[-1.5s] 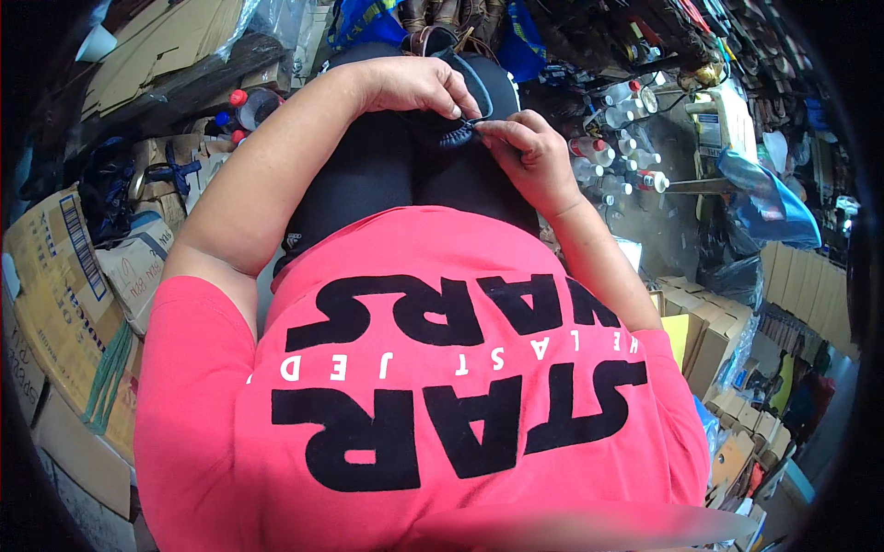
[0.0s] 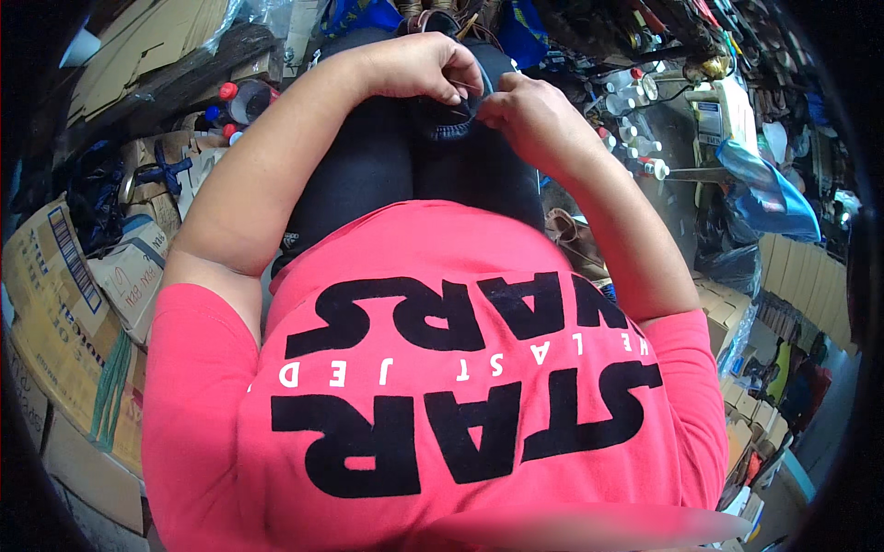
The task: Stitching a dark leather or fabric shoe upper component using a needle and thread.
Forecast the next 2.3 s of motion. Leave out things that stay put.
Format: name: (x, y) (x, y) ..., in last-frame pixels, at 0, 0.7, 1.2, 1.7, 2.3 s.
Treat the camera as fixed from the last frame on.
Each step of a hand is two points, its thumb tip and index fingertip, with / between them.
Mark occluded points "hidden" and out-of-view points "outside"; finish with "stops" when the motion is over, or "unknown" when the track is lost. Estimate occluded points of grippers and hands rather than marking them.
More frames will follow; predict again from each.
dark leather shoe upper: (447, 99) (452, 85) (452, 85) (452, 85) (469, 92)
left hand: (457, 103)/(477, 96) (376, 107)/(382, 86) (385, 0)/(383, 41) (324, 63)/(321, 20) (475, 110)/(475, 98)
right hand: (504, 121)/(491, 117) (499, 132)/(509, 118) (571, 74)/(566, 103) (576, 149)/(574, 131) (487, 130)/(504, 140)

